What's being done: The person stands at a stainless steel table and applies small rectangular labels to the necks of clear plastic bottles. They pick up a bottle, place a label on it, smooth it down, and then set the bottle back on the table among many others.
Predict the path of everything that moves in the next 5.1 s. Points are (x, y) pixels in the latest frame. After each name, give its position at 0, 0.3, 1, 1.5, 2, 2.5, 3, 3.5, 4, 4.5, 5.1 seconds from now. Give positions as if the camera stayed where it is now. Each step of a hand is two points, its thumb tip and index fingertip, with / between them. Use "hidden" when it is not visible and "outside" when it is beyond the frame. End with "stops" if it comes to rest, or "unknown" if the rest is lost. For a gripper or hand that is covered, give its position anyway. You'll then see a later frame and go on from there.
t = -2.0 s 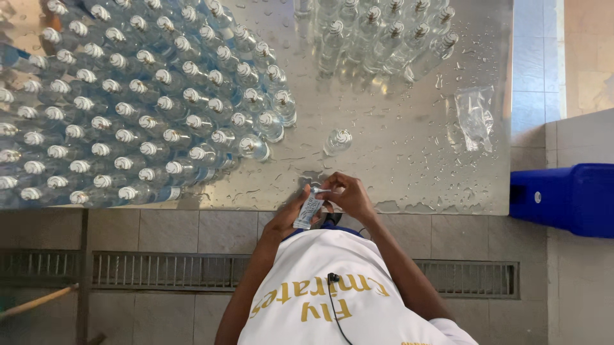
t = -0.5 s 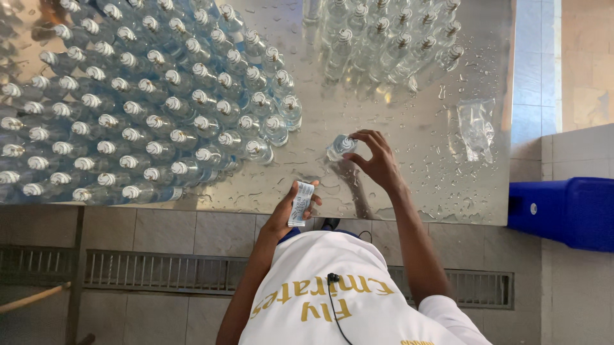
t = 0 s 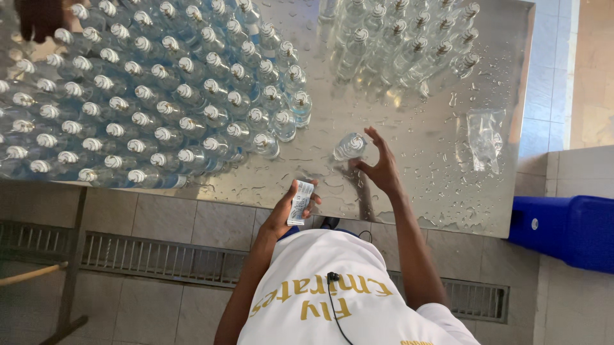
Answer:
stack of white printed labels: (300, 203) (301, 205) (293, 209) (293, 208) (292, 208) (290, 206) (277, 205) (274, 201) (266, 185) (271, 183) (291, 203)
clear plastic bottle with white cap: (350, 147) (349, 147) (349, 149) (348, 149) (347, 149) (347, 148) (297, 148) (285, 144) (283, 137) stops
left hand: (294, 181)/(317, 183) (295, 183)/(318, 184) (285, 187)/(308, 187) (285, 186)/(308, 187) (284, 187)/(306, 187) (283, 183)/(306, 185) (268, 185)/(292, 185) (263, 180)/(287, 178) (253, 166)/(274, 161) (261, 163)/(283, 162) (282, 184)/(306, 184)
right hand: (351, 164)/(369, 128) (342, 161)/(361, 123) (338, 161)/(353, 129) (334, 163)/(357, 130) (329, 152)/(366, 130) (332, 158)/(364, 134) (290, 163)/(304, 133) (287, 157)/(298, 135) (286, 153)/(302, 126) (347, 123)/(355, 110) (336, 79)/(326, 70)

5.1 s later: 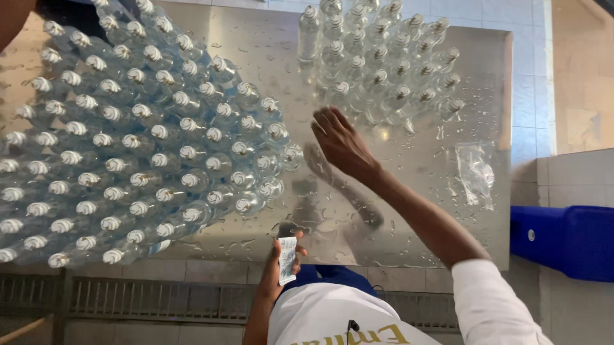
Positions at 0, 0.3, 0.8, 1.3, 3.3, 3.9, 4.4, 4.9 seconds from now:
stack of white printed labels: (287, 260) (282, 269) (260, 261) (269, 259) (332, 288) (306, 280) (316, 275) (349, 279)
clear plastic bottle with white cap: hidden hidden hidden hidden (411, 197) (416, 212) stops
clear plastic bottle with white cap: hidden hidden hidden hidden (455, 213) (475, 216) stops
clear plastic bottle with white cap: hidden hidden hidden hidden (400, 180) (413, 185) stops
clear plastic bottle with white cap: hidden hidden hidden hidden (437, 190) (474, 187) stops
left hand: (276, 242)/(302, 234) (272, 252)/(298, 246) (251, 243)/(277, 238) (260, 240)/(286, 236) (329, 271)/(347, 264) (304, 261)/(325, 258) (315, 256)/(336, 253) (342, 259)/(360, 251)
right hand: (324, 132)/(313, 125) (283, 41)/(293, 16) (298, 59)/(323, 31) (308, 108)/(326, 77) (370, 193)/(379, 161) (374, 228)/(377, 219) (420, 204)/(433, 196) (393, 219)/(414, 205)

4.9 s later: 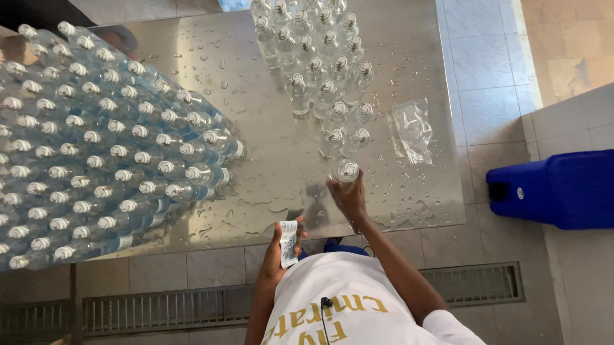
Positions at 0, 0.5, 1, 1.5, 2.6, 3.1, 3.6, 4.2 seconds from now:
stack of white printed labels: (289, 243) (296, 235) (300, 242) (291, 240) (289, 224) (292, 225) (287, 227) (278, 232)
clear plastic bottle with white cap: (346, 172) (324, 188) stops
left hand: (277, 224)/(301, 217) (282, 215)/(311, 209) (297, 218)/(319, 236) (287, 215)/(309, 231) (280, 204)/(309, 205) (283, 205)/(311, 205) (276, 207)/(305, 206) (265, 211)/(295, 208)
right hand: (328, 182)/(350, 166) (332, 212)/(345, 191) (311, 234)/(309, 216) (304, 227)/(306, 218) (334, 184)/(331, 180) (328, 203)/(332, 173) (330, 205)/(334, 170) (310, 202)/(330, 164)

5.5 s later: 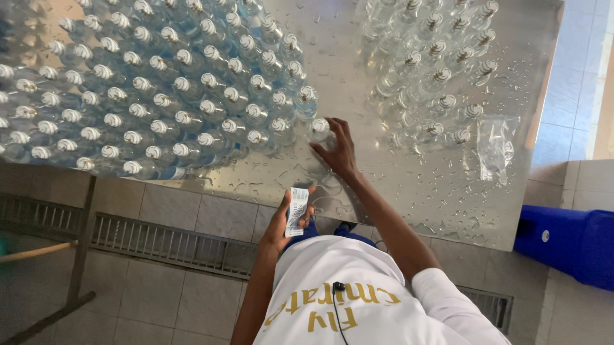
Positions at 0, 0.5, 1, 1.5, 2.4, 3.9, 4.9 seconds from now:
stack of white printed labels: (296, 212) (300, 206) (324, 204) (339, 209) (345, 222) (325, 211) (313, 220)
clear plastic bottle with white cap: (319, 130) (306, 126) stops
clear plastic bottle with white cap: (446, 141) (446, 141) (439, 146) (373, 172) stops
blue and white bottle label: hidden hidden hidden hidden (361, 205) (373, 171) (364, 170)
left hand: (287, 192)/(314, 189) (293, 185)/(319, 186) (322, 183)/(346, 186) (336, 186)/(357, 189) (350, 202)/(359, 222) (322, 190)/(343, 192) (306, 199)/(328, 198)
right hand: (311, 146)/(327, 119) (327, 142)/(350, 125) (413, 156)/(446, 146) (359, 181)/(383, 165) (354, 214)/(358, 200) (380, 187)/(396, 156) (360, 181)/(378, 149)

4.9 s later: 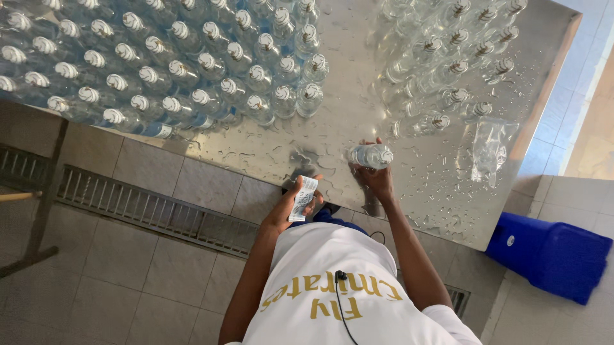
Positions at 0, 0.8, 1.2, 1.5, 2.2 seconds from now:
stack of white printed labels: (303, 198) (288, 198) (287, 195) (307, 189) (333, 202)
clear plastic bottle with white cap: (370, 156) (352, 117) (333, 93) stops
left hand: (299, 176)/(321, 178) (284, 175)/(306, 177) (285, 172)/(305, 175) (308, 168)/(327, 173) (339, 175)/(356, 195)
right hand: (354, 165)/(378, 135) (338, 131)/(363, 105) (337, 126)/(357, 104) (390, 142)/(427, 140) (352, 189)/(362, 174)

